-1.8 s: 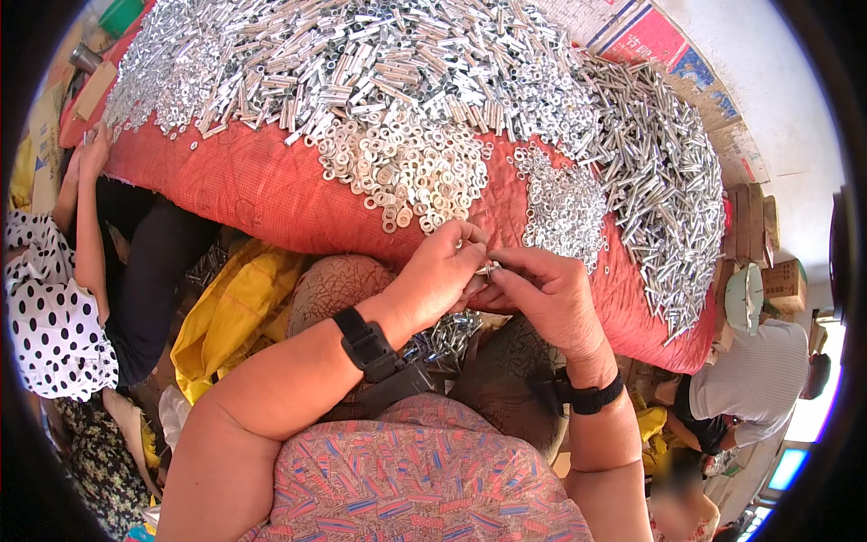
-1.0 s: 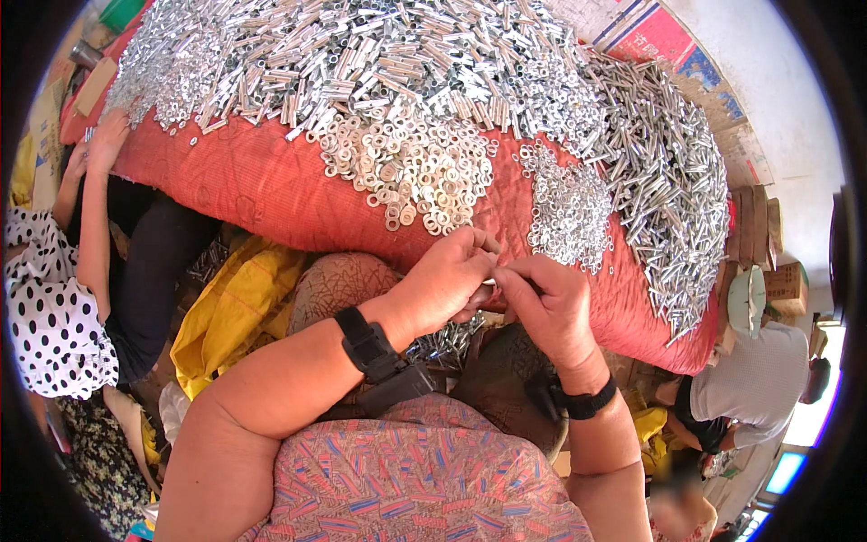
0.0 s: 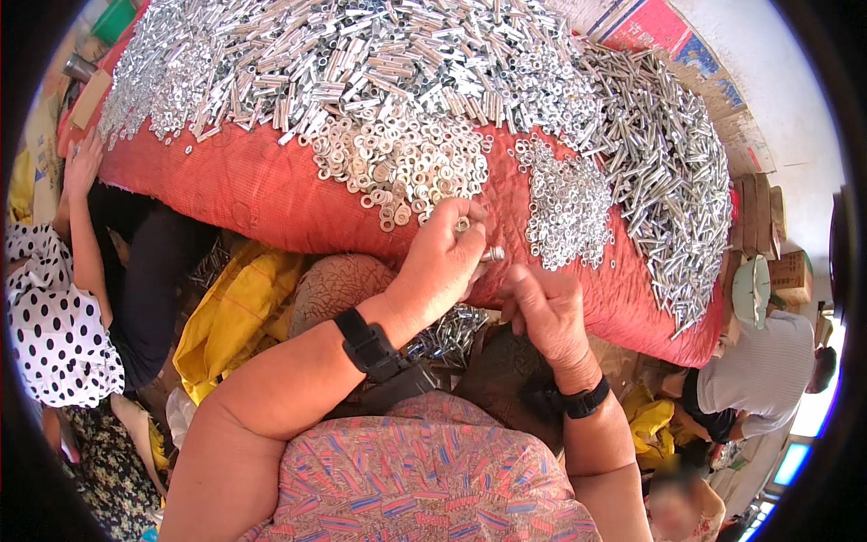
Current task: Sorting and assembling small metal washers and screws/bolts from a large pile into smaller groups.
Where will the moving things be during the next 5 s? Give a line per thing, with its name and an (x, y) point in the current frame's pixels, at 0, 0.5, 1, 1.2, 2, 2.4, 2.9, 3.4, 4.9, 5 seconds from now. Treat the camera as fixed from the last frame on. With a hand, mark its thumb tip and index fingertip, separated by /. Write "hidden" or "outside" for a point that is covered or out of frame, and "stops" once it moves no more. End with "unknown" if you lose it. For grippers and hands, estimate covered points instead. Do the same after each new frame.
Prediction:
metal sleeve: hidden hidden hidden hidden (487, 221) (489, 243) (489, 239) (452, 215) hidden hidden
steel bolt: hidden hidden hidden hidden (510, 246) (519, 239) (495, 263) (490, 236) (470, 220) (471, 219)
left hand: (489, 233)/(489, 227) (517, 281)/(517, 256) (507, 139)/(509, 118) (506, 132)/(506, 122) (484, 219)/(486, 213) (485, 241)/(497, 241) (487, 238)/(495, 239) (468, 214)/(467, 225) stops
right hand: (524, 264)/(504, 286) (573, 225)/(569, 229) (632, 206)/(642, 208) (638, 206)/(643, 210) (537, 247)/(537, 237) (549, 237)/(548, 229) (531, 258)/(529, 248) (518, 238)/(515, 243) (486, 217)/(486, 209) (486, 220)/(487, 212)

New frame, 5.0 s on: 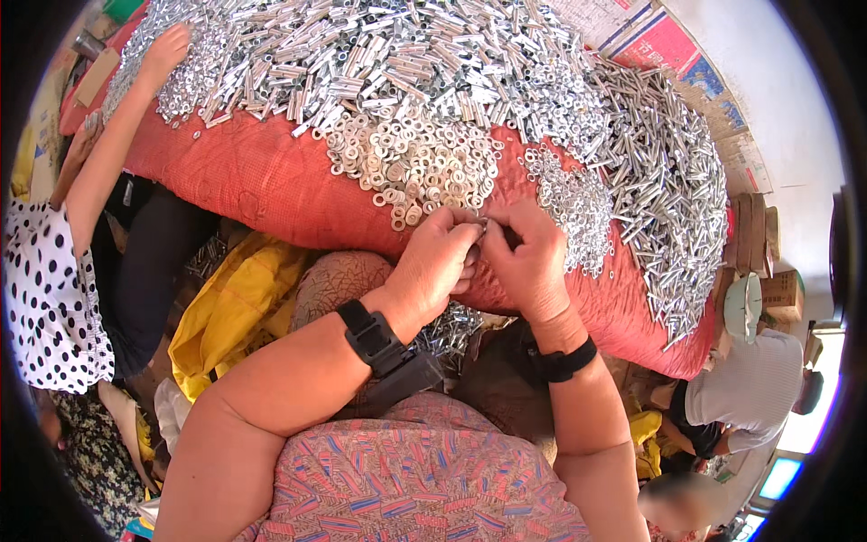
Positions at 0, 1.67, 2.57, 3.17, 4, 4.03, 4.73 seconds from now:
steel bolt: (481, 225) (467, 222) (481, 228) (483, 227) (486, 230) (487, 232) (499, 268)
left hand: (477, 223)/(479, 228) (461, 214)/(478, 212) (474, 218)/(485, 218) (475, 217)/(487, 220) (479, 219)/(486, 222) (480, 222)/(486, 225) (502, 248)/(511, 251)
right hand: (496, 226)/(497, 219) (267, 531)/(249, 475) (564, 129)/(565, 101) (569, 148)/(565, 144) (510, 230)/(503, 217) (509, 235)/(504, 223) (513, 270)/(514, 264)

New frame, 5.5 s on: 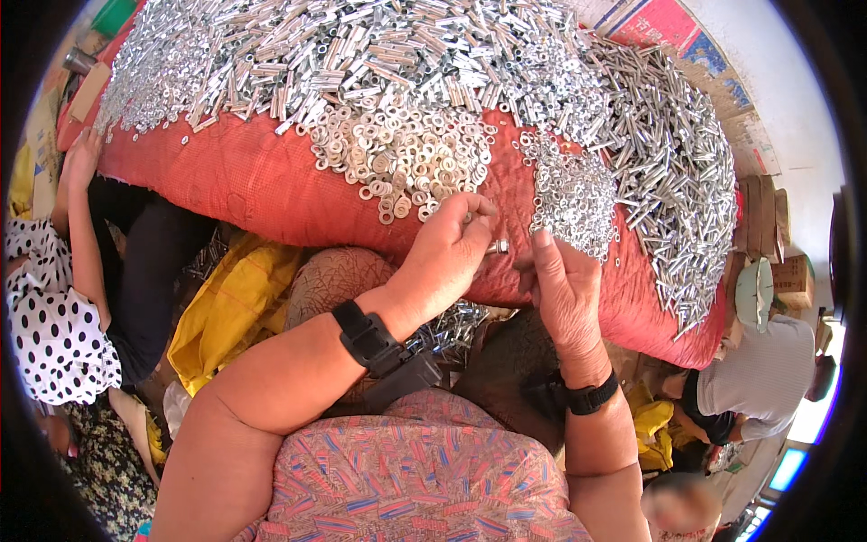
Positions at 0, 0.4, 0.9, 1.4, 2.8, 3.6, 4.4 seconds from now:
steel bolt: (497, 247) (513, 297) hidden hidden hidden hidden hidden
metal sleeve: hidden hidden hidden hidden (493, 241) (473, 230) (455, 224)
steel bolt: hidden hidden hidden hidden (541, 245) (501, 256) (464, 236)
left hand: (486, 219)/(494, 218) (517, 263)/(516, 246) (441, 100)/(440, 81) (423, 97)/(414, 89) (493, 221)/(496, 231) (459, 204)/(462, 214) (451, 198)/(456, 209)
right hand: (536, 236)/(518, 267) (592, 222)/(592, 222) (640, 245)/(641, 242) (629, 245)/(631, 238) (559, 247)/(565, 228) (508, 278)/(521, 270) (528, 198)/(536, 205)

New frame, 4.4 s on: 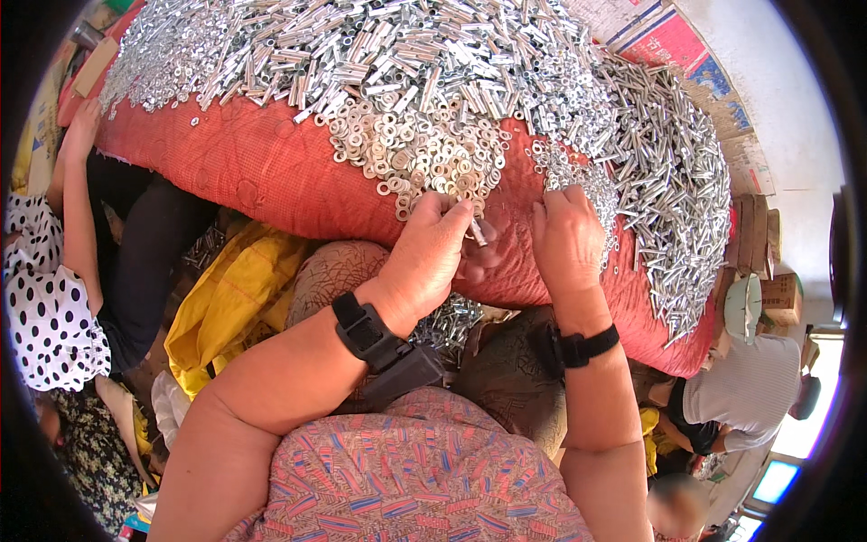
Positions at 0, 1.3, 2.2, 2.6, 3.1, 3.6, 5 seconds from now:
steel bolt: (480, 236) (465, 218) (486, 227) (494, 224) hidden hidden hidden
left hand: (470, 198)/(472, 209) (452, 190)/(451, 202) (488, 226)/(488, 225) (493, 223)/(494, 221) (460, 202)/(463, 203) (461, 203)/(461, 204) (407, 189)/(405, 197)
right hand: (539, 203)/(547, 211) (489, 233)/(492, 229) (504, 235)/(504, 221) (523, 220)/(520, 214) (502, 230)/(503, 222) (500, 240)/(498, 237) (402, 262)/(404, 259)

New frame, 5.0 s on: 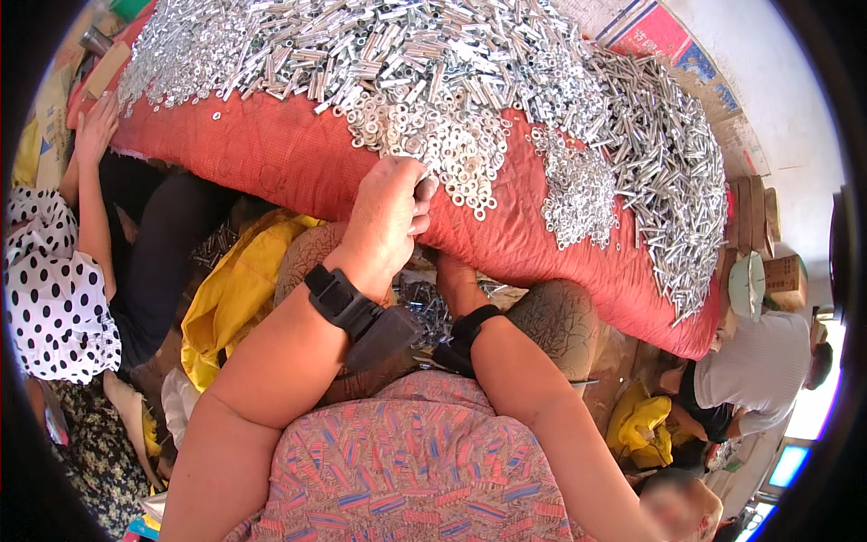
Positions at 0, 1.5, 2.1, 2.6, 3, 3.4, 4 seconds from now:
left hand: (422, 166)/(420, 174) (472, 183)/(474, 187) (495, 193)/(495, 192) (501, 194)/(499, 193) (508, 200)/(508, 198) (509, 195)/(508, 196) (496, 181)/(490, 185)
right hand: (414, 253)/(416, 251) (485, 212)/(489, 211) (513, 202)/(513, 193) (517, 203)/(516, 191) (522, 210)/(519, 198) (520, 219)/(515, 210) (565, 143)/(568, 144)

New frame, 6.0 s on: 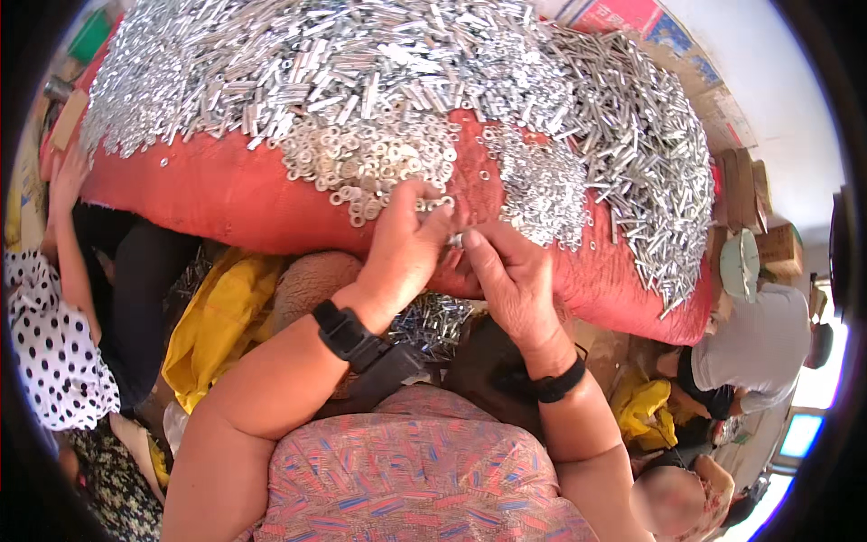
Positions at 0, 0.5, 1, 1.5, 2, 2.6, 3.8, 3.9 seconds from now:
metal sleeve: hidden hidden hidden (367, 97) (453, 226) (453, 238) hidden hidden
steel bolt: hidden hidden hidden hidden (510, 221) (479, 240) (427, 212) (428, 211)
left hand: (451, 204)/(446, 194) (463, 216)/(456, 200) (399, 131)/(389, 116) (384, 101)/(370, 102) (451, 218)/(456, 234) (450, 225)/(454, 239) (423, 210)/(422, 215) (423, 211)/(423, 215)
right hand: (477, 232)/(470, 249) (474, 254)/(475, 262) (632, 236)/(631, 233) (633, 237)/(632, 231) (539, 221)/(536, 209) (503, 244)/(497, 235) (461, 200)/(471, 203) (461, 200)/(470, 201)

